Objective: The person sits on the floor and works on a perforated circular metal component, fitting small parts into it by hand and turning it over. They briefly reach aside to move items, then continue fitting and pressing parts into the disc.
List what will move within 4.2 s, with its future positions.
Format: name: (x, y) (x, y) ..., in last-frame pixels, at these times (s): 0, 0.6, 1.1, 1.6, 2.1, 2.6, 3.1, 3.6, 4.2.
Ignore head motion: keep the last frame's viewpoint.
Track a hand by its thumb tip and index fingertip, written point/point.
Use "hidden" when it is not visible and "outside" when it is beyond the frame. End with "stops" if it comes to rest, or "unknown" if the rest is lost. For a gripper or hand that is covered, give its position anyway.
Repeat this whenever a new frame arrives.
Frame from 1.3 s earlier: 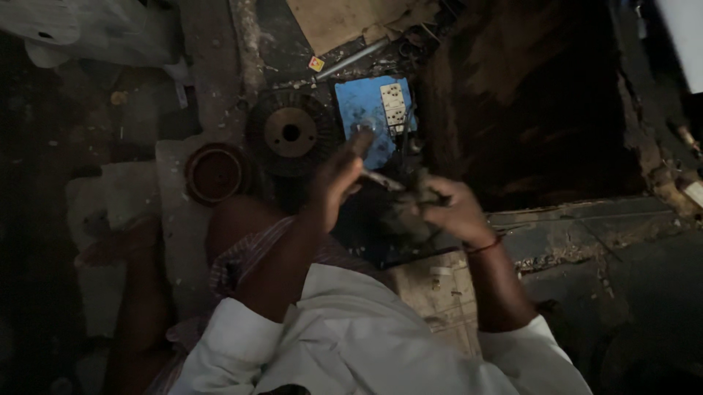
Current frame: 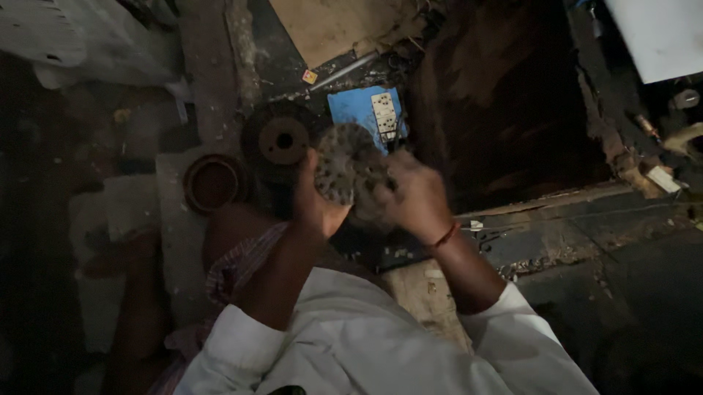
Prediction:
perforated metal disc with shaft: (345, 163) (346, 161) (369, 159) (372, 175) (355, 184) (360, 182) (357, 183) (357, 197) (350, 200)
dirty dark cloth rag: (377, 197) (376, 197) (384, 191) (398, 212) (391, 227) (378, 217) (399, 202) (424, 217) (372, 191)
left hand: (309, 151)/(340, 141) (308, 151)/(338, 137) (339, 154)/(367, 140) (345, 170)/(372, 155) (317, 170)/(351, 160) (321, 170)/(353, 161) (324, 170)/(357, 160) (328, 176)/(359, 176) (334, 177)/(357, 183)
right hand: (376, 189)/(374, 168) (380, 186)/(374, 169) (383, 203)/(378, 182) (397, 201)/(397, 183) (398, 219)/(396, 200) (367, 232)/(366, 213) (412, 193)/(411, 176) (429, 199)/(421, 189) (379, 202)/(367, 189)

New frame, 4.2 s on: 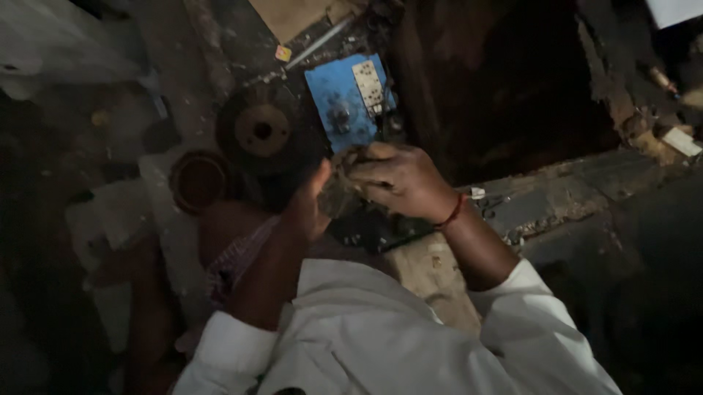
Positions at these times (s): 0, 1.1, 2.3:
perforated metal disc with shaft: (344, 182) (326, 163) (340, 175)
dirty dark cloth rag: (362, 173) (376, 181) (376, 175)
left hand: (324, 161)/(349, 163) (336, 156)/(328, 135) (342, 177)/(342, 152)
right hand: (371, 184)/(357, 172) (363, 193)/(360, 170) (373, 172)/(363, 153)

